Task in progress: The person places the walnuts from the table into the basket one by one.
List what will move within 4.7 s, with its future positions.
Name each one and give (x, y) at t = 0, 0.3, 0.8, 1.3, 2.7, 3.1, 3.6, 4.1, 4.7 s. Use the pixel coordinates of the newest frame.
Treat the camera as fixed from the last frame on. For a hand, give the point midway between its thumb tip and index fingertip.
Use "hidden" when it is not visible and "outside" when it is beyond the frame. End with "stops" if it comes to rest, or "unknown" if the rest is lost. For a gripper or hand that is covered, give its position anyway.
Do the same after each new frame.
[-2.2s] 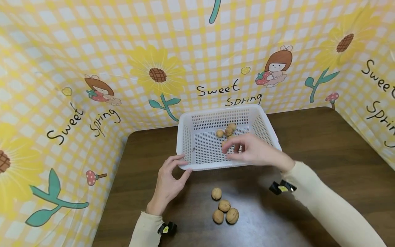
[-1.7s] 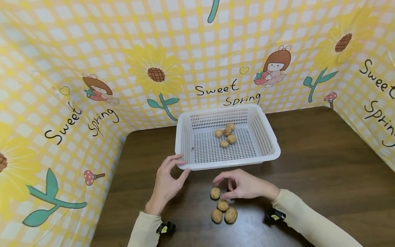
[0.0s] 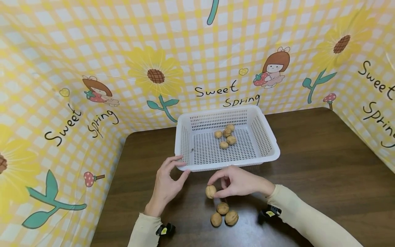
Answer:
brown walnut: (211, 191) (207, 185) (208, 136) (218, 121) (214, 144) stops
right hand: (205, 191) (202, 183) (205, 135) (211, 120) (215, 134) (214, 132) (222, 177) (224, 210) (226, 216)

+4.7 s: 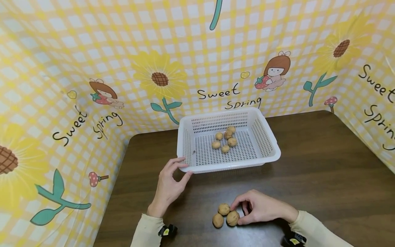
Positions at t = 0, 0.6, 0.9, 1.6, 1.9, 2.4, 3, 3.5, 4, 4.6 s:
brown walnut: (233, 218) (233, 217) (233, 216) (234, 162) (227, 140) (223, 127) (222, 134) (223, 137) (223, 139) (224, 141)
right hand: (228, 217) (228, 215) (229, 213) (232, 161) (224, 138) (219, 125) (216, 133) (217, 135) (217, 137) (219, 129)

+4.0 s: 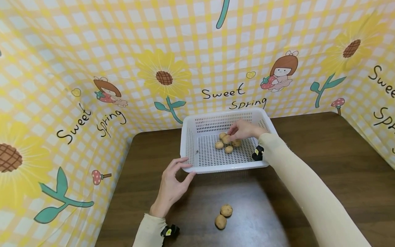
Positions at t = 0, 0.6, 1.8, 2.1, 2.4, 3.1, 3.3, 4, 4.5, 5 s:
brown walnut: (226, 211) (226, 211) (226, 211) (226, 211) (227, 212) (227, 212) (227, 212) (230, 204) (234, 181) (235, 142)
right hand: (221, 138) (223, 130) (222, 202) (222, 210) (219, 209) (221, 210) (221, 211) (224, 203) (229, 180) (230, 142)

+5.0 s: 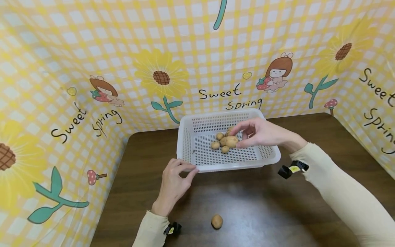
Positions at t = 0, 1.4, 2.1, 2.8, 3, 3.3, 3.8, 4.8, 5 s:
brown walnut: (231, 141) (223, 125) (225, 129) (223, 131) stops
right hand: (227, 142) (216, 125) (218, 127) (214, 128) (213, 139) (207, 166) (211, 209) (210, 222) (210, 222)

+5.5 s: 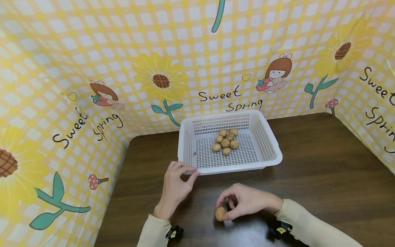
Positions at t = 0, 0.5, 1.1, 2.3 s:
brown walnut: (220, 214) (224, 177) (230, 127) (239, 137)
right hand: (214, 213) (218, 175) (223, 127) (231, 136)

